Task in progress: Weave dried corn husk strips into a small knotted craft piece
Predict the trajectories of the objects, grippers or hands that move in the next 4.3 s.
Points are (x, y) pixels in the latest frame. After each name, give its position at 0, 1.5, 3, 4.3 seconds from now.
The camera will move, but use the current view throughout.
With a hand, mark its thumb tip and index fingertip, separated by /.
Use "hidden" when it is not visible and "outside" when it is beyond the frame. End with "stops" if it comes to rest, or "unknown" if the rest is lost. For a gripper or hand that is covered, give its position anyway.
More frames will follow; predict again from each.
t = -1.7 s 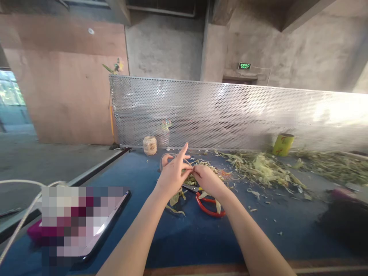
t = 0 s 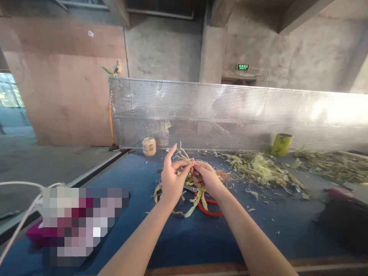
left hand: (193, 167)/(175, 145) (188, 162)/(174, 152) (189, 165)/(176, 150) (188, 166)/(187, 153)
right hand: (191, 162)/(194, 171) (191, 166)/(191, 167) (192, 168)/(193, 169) (190, 170)/(191, 171)

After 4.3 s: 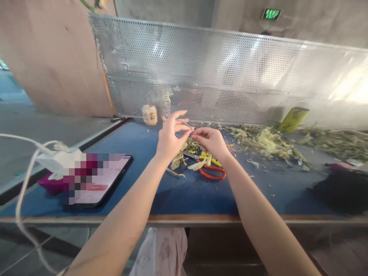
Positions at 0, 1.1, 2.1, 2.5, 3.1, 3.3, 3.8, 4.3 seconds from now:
left hand: (190, 129)/(190, 115) (189, 137)/(190, 112) (192, 135)/(180, 116) (188, 136)/(183, 115) (190, 135)/(179, 119) (190, 136)/(176, 119) (189, 134)/(178, 117) (191, 135)/(184, 114)

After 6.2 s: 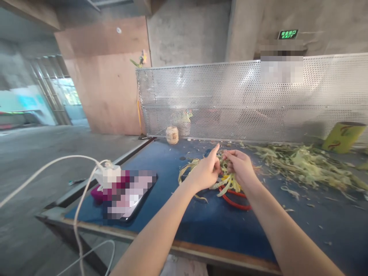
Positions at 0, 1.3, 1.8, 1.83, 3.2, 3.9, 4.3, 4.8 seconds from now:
woven corn husk strips: (223, 161) (215, 155) (220, 156) (220, 156) (212, 155) (211, 157) (213, 157) (214, 157)
left hand: (217, 171)/(220, 144) (207, 148)/(196, 140) (217, 154)/(203, 131) (217, 154)/(203, 130) (209, 153)/(204, 131) (209, 156)/(204, 131) (210, 158)/(209, 139) (213, 157)/(198, 132)
right hand: (222, 150)/(227, 155) (218, 154)/(218, 156) (222, 149)/(221, 153) (222, 149)/(222, 153) (214, 154)/(214, 156) (213, 158)/(213, 158) (214, 156)/(214, 158) (215, 154)/(215, 155)

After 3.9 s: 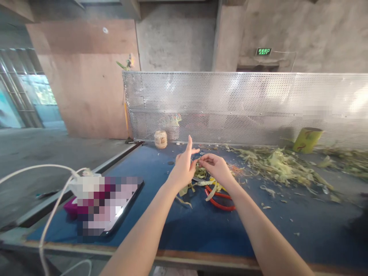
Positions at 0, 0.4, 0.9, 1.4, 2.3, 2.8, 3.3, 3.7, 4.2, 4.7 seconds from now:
woven corn husk strips: (198, 161) (201, 161) (201, 161) (200, 162) (206, 168) (205, 166) (202, 163) (202, 162) (200, 161) (198, 162)
left hand: (196, 160)/(191, 136) (198, 162)/(196, 144) (200, 161)/(186, 137) (200, 163)/(189, 140) (200, 165)/(207, 151) (200, 163)/(204, 147) (201, 164)/(192, 138) (198, 163)/(190, 147) (198, 162)/(187, 149) (198, 156)/(195, 151)
right hand: (200, 162)/(200, 162) (201, 160)/(201, 162) (202, 158)/(202, 159) (201, 159)/(202, 160) (203, 161)/(206, 163) (205, 160)/(207, 162) (206, 163)/(204, 156) (205, 165)/(203, 158) (202, 162)/(198, 161) (203, 159)/(201, 163)

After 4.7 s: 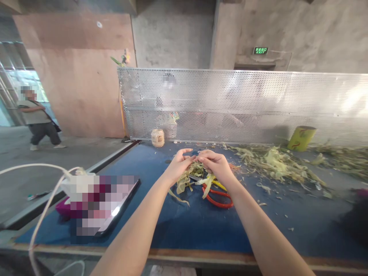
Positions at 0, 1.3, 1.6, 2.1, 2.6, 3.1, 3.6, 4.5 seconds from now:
red and yellow handled scissors: (212, 189) (212, 189) (212, 189) (212, 189) (212, 189) (212, 189) (211, 188) (261, 184)
woven corn husk strips: (195, 160) (187, 167) (187, 166) (188, 166) (192, 168) (191, 167) (191, 168) (186, 166)
left hand: (195, 155)/(192, 150) (176, 159)/(179, 149) (176, 158)/(179, 149) (183, 152)/(180, 146) (191, 158)/(191, 146) (191, 164)/(193, 149) (188, 162)/(190, 150) (184, 159)/(186, 150)
right hand: (200, 157)/(198, 162) (195, 164)/(197, 174) (195, 165)/(198, 174) (197, 161)/(192, 158) (196, 168)/(192, 170) (209, 178)/(206, 173) (220, 189)/(215, 191) (297, 182)/(296, 187)

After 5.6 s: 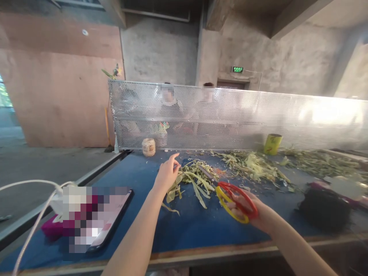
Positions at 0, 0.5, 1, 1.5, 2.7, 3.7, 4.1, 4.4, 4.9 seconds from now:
red and yellow handled scissors: (231, 199) (207, 201) (202, 196) (200, 191) (202, 192) (205, 191) (210, 188) (211, 187) (207, 195)
left hand: (178, 166)/(179, 155) (179, 167)/(181, 157) (182, 169)/(184, 158) (180, 169)/(183, 160) (178, 172)/(183, 165) (184, 172)/(185, 163) (183, 171)/(182, 161) (183, 171)/(181, 161) (182, 168)/(180, 162)
right hand: (231, 197)/(226, 192) (217, 186)/(205, 198) (210, 179)/(200, 192) (208, 177)/(201, 191) (211, 178)/(203, 191) (214, 176)/(204, 188) (219, 173)/(206, 188) (220, 174)/(205, 192) (211, 180)/(203, 197)

